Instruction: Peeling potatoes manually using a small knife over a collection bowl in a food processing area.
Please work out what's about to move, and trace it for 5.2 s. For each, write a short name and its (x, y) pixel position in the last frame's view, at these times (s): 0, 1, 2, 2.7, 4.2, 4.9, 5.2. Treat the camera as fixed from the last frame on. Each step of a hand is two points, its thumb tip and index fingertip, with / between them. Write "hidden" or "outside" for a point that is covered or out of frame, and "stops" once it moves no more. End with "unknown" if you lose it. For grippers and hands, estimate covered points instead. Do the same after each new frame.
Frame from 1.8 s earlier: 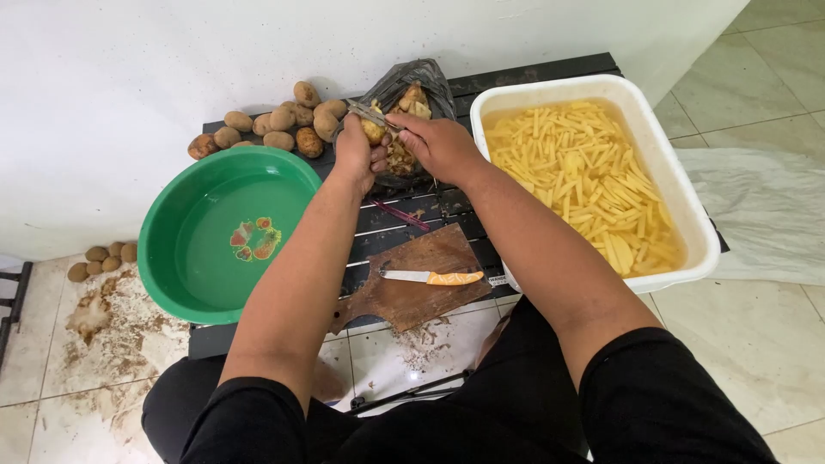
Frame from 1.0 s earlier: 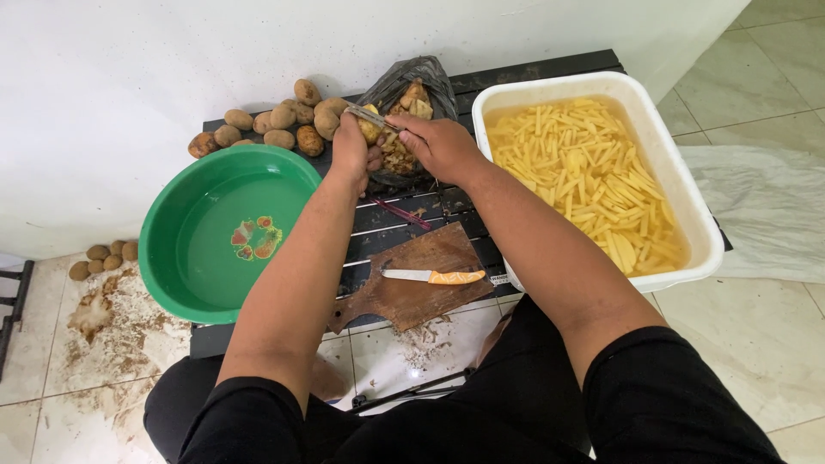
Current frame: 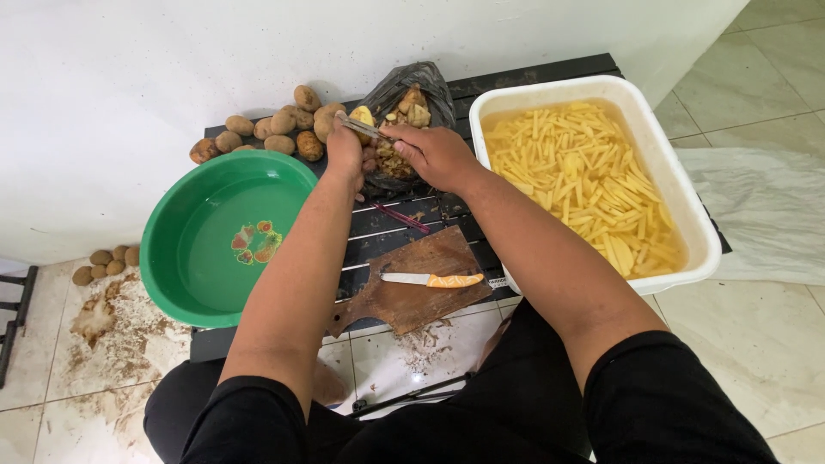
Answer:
partly peeled potato: (362, 124) (384, 132) (357, 130) (363, 133) (367, 130) (372, 137) (379, 135)
metal peeler knife: (361, 128) (383, 104) (368, 124) (365, 125) (363, 125) (366, 123) (376, 112)
left hand: (337, 117)/(367, 125) (363, 121)/(392, 133) (341, 119)/(368, 128) (345, 122)/(374, 130) (346, 121)/(381, 128) (352, 127)/(380, 136) (362, 124)/(387, 141)
right hand: (399, 137)/(384, 126) (408, 122)/(398, 105) (404, 140)/(382, 123) (400, 136)/(379, 118) (399, 139)/(377, 119) (402, 136)/(378, 118) (408, 128)/(390, 111)

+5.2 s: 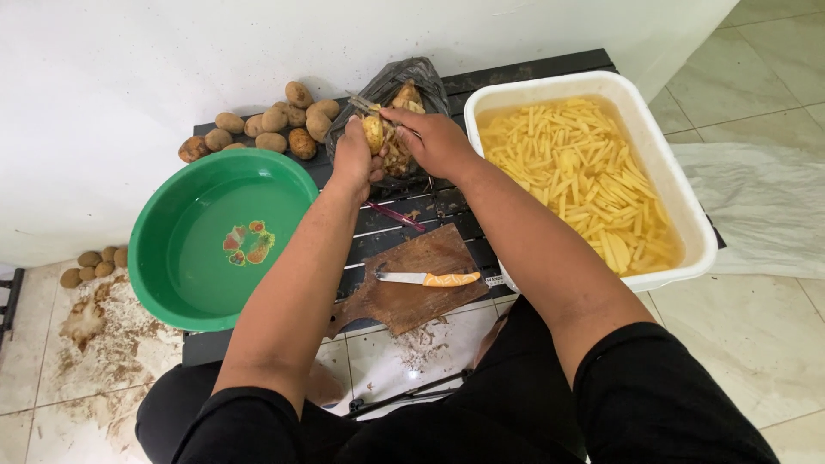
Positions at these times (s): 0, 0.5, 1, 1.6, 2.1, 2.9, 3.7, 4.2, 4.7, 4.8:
partly peeled potato: (373, 131) (360, 128) (387, 144) (383, 148) (352, 122) (367, 133) (360, 134) (377, 135) (359, 128) (359, 129)
metal peeler knife: (370, 108) (386, 109) (384, 106) (397, 96) (354, 124) (381, 93) (359, 123) (376, 111) (364, 119) (364, 119)
left hand: (355, 120)/(381, 138) (338, 117)/(343, 115) (394, 139)/(388, 112) (394, 149)/(381, 139) (332, 114)/(368, 120) (353, 121)/(384, 138) (338, 122)/(364, 130) (357, 122)/(385, 140) (339, 117)/(368, 128) (339, 118)/(365, 128)
right hand: (402, 125)/(384, 107) (408, 131)/(396, 104) (409, 131)/(398, 97) (418, 120)/(411, 89) (391, 135)/(370, 113) (409, 115)/(396, 93) (394, 134)/(374, 118) (405, 119)/(388, 105) (398, 129)/(379, 112) (399, 130)/(380, 115)

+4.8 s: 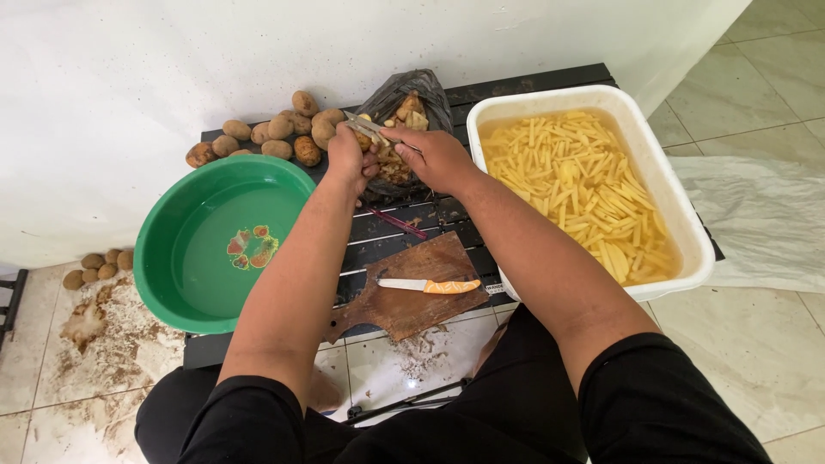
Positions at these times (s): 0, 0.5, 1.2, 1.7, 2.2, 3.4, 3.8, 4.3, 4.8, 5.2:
partly peeled potato: (362, 137) (373, 143) (368, 130) (373, 138) (388, 143) (384, 141) (374, 136) (375, 139) (387, 139) (363, 128)
metal peeler knife: (367, 128) (371, 125) (377, 123) (375, 126) (385, 120) (383, 124) (379, 123) (378, 128) (386, 116) (372, 125)
left hand: (342, 126)/(368, 136) (356, 131)/(376, 144) (349, 116)/(381, 129) (354, 121)/(386, 140) (373, 130)/(398, 147) (366, 131)/(367, 131) (355, 122)/(377, 135) (355, 128)/(374, 140) (367, 129)/(398, 145) (342, 115)/(366, 132)
right hand: (401, 138)/(382, 123) (399, 138)/(385, 126) (406, 141)/(393, 124) (404, 141)/(388, 129) (411, 128)/(399, 117) (405, 133)/(394, 124) (406, 137)/(394, 122) (406, 144)/(391, 132) (411, 128)/(400, 116) (403, 142)/(388, 126)

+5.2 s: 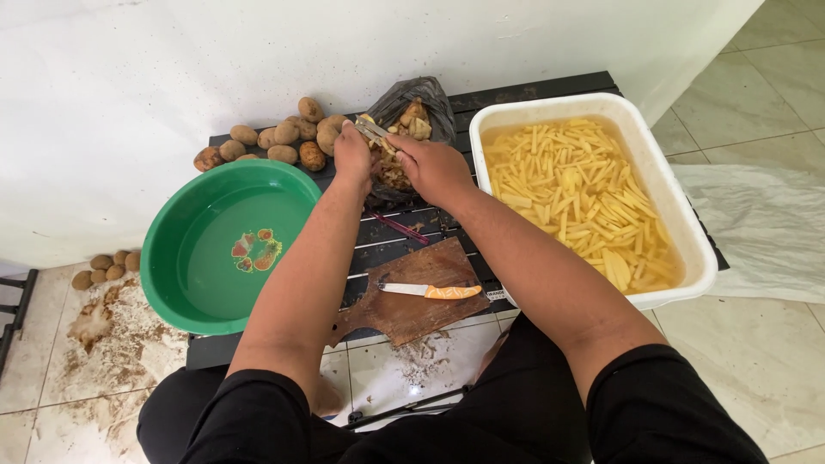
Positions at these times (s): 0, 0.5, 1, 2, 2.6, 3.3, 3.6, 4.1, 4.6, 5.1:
partly peeled potato: (365, 134) (378, 142) (389, 146) (372, 135) (369, 133) (366, 141) (367, 139) (368, 134) stops
metal peeler knife: (374, 131) (378, 131) (388, 123) (387, 113) (383, 109) (369, 131) (372, 128) (382, 117) (368, 122) (393, 103)
left hand: (344, 121)/(367, 138) (357, 135)/(358, 133) (371, 138)/(387, 146) (395, 126)/(380, 141) (355, 123)/(382, 130) (350, 132)/(358, 128) (349, 131)/(347, 129) (350, 129)/(370, 128) (347, 126)/(368, 127) (385, 134)/(381, 138)
right hand: (404, 148)/(389, 132) (404, 145)/(391, 133) (410, 136)/(398, 122) (415, 145)/(402, 109) (411, 136)/(397, 110) (402, 151)/(385, 138) (403, 151)/(385, 137) (413, 138)/(395, 119) (402, 144)/(383, 125) (424, 131)/(410, 107)

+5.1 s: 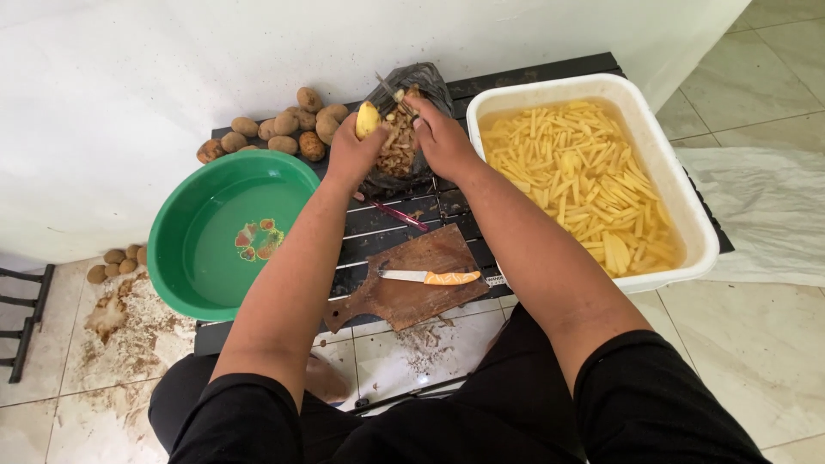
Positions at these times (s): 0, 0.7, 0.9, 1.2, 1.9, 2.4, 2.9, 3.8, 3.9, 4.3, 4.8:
partly peeled potato: (366, 121) (375, 129) (384, 134) (370, 131) (380, 133) (369, 132) (373, 132) (382, 136) (381, 135) (375, 135) (369, 134)
metal peeler knife: (392, 93) (375, 101) (385, 107) (373, 110) (385, 111) (390, 111) (377, 120) (389, 116) (394, 114) (381, 119) (382, 119)
left hand: (384, 124)/(380, 128) (387, 136)/(383, 130) (393, 150)/(387, 137) (382, 137)/(370, 127) (384, 139)/(372, 125) (388, 137)/(364, 127) (384, 134)/(368, 128) (389, 144)/(371, 140) (387, 143)/(370, 134) (384, 139)/(361, 132) (377, 138)/(360, 128)
right hand: (423, 119)/(409, 96) (410, 130)/(391, 109) (411, 124)/(397, 105) (407, 133)/(389, 114) (413, 131)/(397, 112) (417, 132)/(402, 114) (411, 138)/(392, 117) (416, 135)/(401, 117) (418, 134)/(406, 116) (411, 138)/(395, 121) (410, 138)/(395, 120)

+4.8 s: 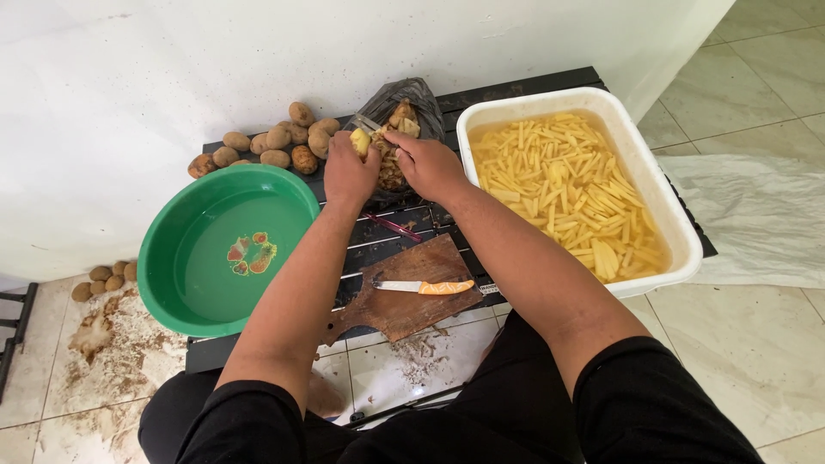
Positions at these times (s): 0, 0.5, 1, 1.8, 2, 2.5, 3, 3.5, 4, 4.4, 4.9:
partly peeled potato: (360, 143) (371, 134) (371, 142) (380, 142) (384, 151) (360, 139) (373, 139) (355, 135) (351, 138) (355, 142) (375, 151)
metal peeler knife: (373, 129) (390, 114) (380, 119) (392, 124) (390, 119) (394, 110) (372, 114) (366, 118) (364, 131) (362, 133) (374, 129)
left hand: (367, 147)/(350, 138) (383, 136)/(370, 133) (381, 155)/(370, 143) (387, 144)/(380, 105) (392, 157)/(387, 127) (377, 131)/(367, 137) (375, 138)/(375, 135) (373, 143)/(354, 120) (371, 132)/(358, 130) (373, 136)/(359, 137) (384, 159)/(373, 147)
right hand: (401, 147)/(385, 130) (413, 137)/(400, 118) (408, 140)/(392, 123) (409, 147)/(400, 111) (412, 144)/(403, 109) (409, 135)/(406, 106) (400, 139)/(385, 119) (398, 142)/(379, 120) (393, 148)/(378, 125) (393, 149)/(376, 130) (402, 141)/(388, 127)

